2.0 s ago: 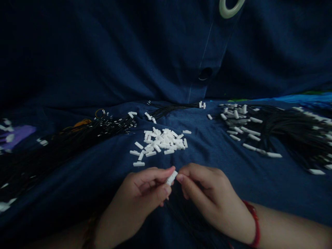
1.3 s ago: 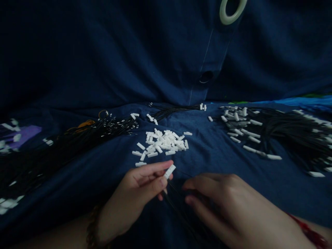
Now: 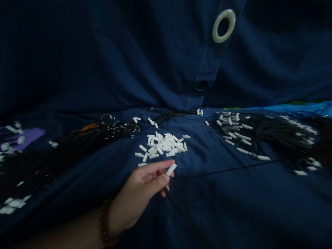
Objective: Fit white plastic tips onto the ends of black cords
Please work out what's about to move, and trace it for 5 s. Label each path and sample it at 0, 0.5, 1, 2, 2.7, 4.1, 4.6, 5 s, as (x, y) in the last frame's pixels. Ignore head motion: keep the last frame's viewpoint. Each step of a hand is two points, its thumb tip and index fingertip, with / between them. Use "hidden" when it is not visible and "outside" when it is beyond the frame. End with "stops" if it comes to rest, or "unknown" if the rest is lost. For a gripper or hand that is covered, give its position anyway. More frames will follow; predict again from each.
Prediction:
white plastic tip: (172, 169) (173, 174) (173, 174) (174, 176) (175, 176) (168, 167) (170, 168) (170, 170)
left hand: (171, 174)/(174, 163) (172, 177)/(176, 166) (170, 178)/(174, 166) (173, 180)/(176, 169) (175, 181)/(176, 168) (167, 171)/(171, 160) (169, 174)/(172, 162) (169, 174)/(173, 162)

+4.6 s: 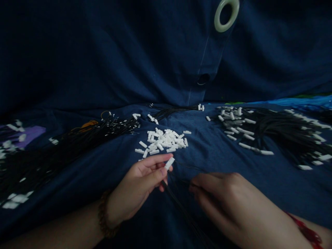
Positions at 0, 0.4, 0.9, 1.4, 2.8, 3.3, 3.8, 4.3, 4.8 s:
white plastic tip: (170, 163) (170, 165) (171, 165) (169, 164) (177, 178) (180, 188) (177, 176) (176, 174) (174, 174)
small bunch of black cords: (179, 205) (180, 207) (183, 204) (183, 203) (192, 217) (195, 225) (191, 225) (186, 208) (183, 204)
left hand: (169, 169)/(172, 157) (170, 169)/(173, 157) (170, 170)/(174, 158) (169, 169)/(172, 157) (174, 187)/(179, 169) (178, 197)/(183, 177) (176, 182)/(181, 168) (173, 178)/(179, 165) (173, 177)/(178, 165)
right hand: (196, 190)/(196, 203) (196, 199)/(184, 203) (186, 192)/(183, 203) (186, 194)/(181, 200) unknown

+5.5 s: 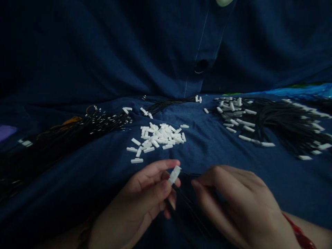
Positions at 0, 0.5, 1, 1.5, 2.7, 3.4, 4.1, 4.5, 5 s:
white plastic tip: (174, 175) (172, 177) (174, 178) (174, 178) (174, 178) (176, 182) (175, 183) (204, 139) (185, 165)
small bunch of black cords: (187, 211) (183, 218) (186, 222) (187, 224) (191, 225) (191, 228) (191, 234) (197, 222) (197, 220)
white plastic tip: hidden hidden hidden hidden (172, 195) (175, 200) (172, 203) (173, 190) (174, 191)
left hand: (171, 181)/(176, 164) (173, 183)/(177, 167) (174, 186)/(178, 170) (175, 186)/(178, 171) (175, 180)/(180, 191) (176, 188)/(180, 176) (174, 186)/(178, 205) (177, 195)/(180, 182) (182, 198)/(178, 196)
right hand: (198, 186)/(203, 197) (195, 188)/(198, 200) (195, 189)/(199, 200) (193, 190)/(196, 198) (187, 185)/(190, 194) (189, 193)/(195, 202) (185, 192)/(189, 200) (221, 148)/(218, 155) (202, 172)/(191, 166)

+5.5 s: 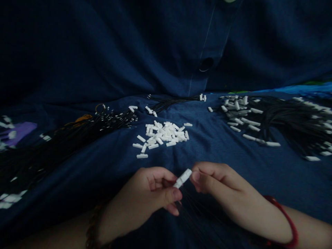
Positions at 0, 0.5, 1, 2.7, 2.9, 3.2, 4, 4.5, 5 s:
white plastic tip: (184, 177) (185, 171) (182, 179) (174, 167) (174, 168) (175, 168) (177, 171) (177, 172) (178, 174)
small bunch of black cords: (196, 209) (198, 209) (195, 211) (197, 202) (193, 204) (189, 202) (190, 204) stops
left hand: (185, 193)/(187, 190) (185, 191)/(182, 184) (182, 188)/(188, 173) (174, 172)/(179, 166) (174, 174)/(177, 158) (175, 176)/(178, 160) (177, 177)/(181, 161) (177, 180)/(180, 163) (180, 183)/(182, 166)

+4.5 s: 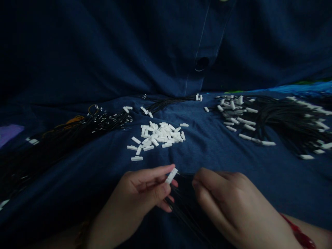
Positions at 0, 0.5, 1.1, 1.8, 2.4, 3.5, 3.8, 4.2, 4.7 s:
white plastic tip: (172, 176) (173, 178) (171, 175) (171, 174) (171, 174) (162, 159) (164, 163) (167, 168) (168, 170)
small bunch of black cords: (186, 211) (186, 211) (185, 210) (185, 209) (185, 209) (191, 200) (187, 203) (187, 208) (188, 210)
left hand: (172, 185)/(175, 166) (175, 187)/(177, 169) (173, 184)/(175, 167) (171, 183)/(172, 165) (169, 182)/(171, 165) (161, 166)/(164, 151) (163, 170)/(167, 155) (168, 175)/(170, 158) (169, 180)/(173, 162)
right hand: (196, 184)/(199, 198) (188, 182)/(189, 193) (188, 182)/(189, 187) (190, 185)/(189, 195) (192, 188)/(191, 196) (223, 170)/(217, 163) (212, 207)/(210, 222) (206, 202)/(188, 216) (196, 200)/(182, 207)

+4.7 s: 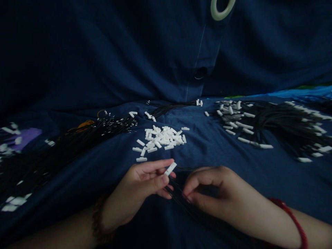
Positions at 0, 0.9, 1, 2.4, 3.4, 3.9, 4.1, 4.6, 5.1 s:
white plastic tip: (170, 169) (170, 169) (170, 168) (174, 173) (167, 162) (169, 166) (170, 167) (173, 172) (173, 172)
small bunch of black cords: (188, 203) (199, 199) (199, 198) (187, 202) (186, 196) (192, 201) (193, 202) (188, 204) (187, 204)
left hand: (171, 177)/(174, 161) (169, 175)/(173, 161) (169, 176)/(173, 161) (173, 178)/(176, 166) (165, 168)/(169, 156) (167, 171)/(172, 159) (169, 173)/(174, 161) (172, 177)/(176, 165) (170, 177)/(175, 164)

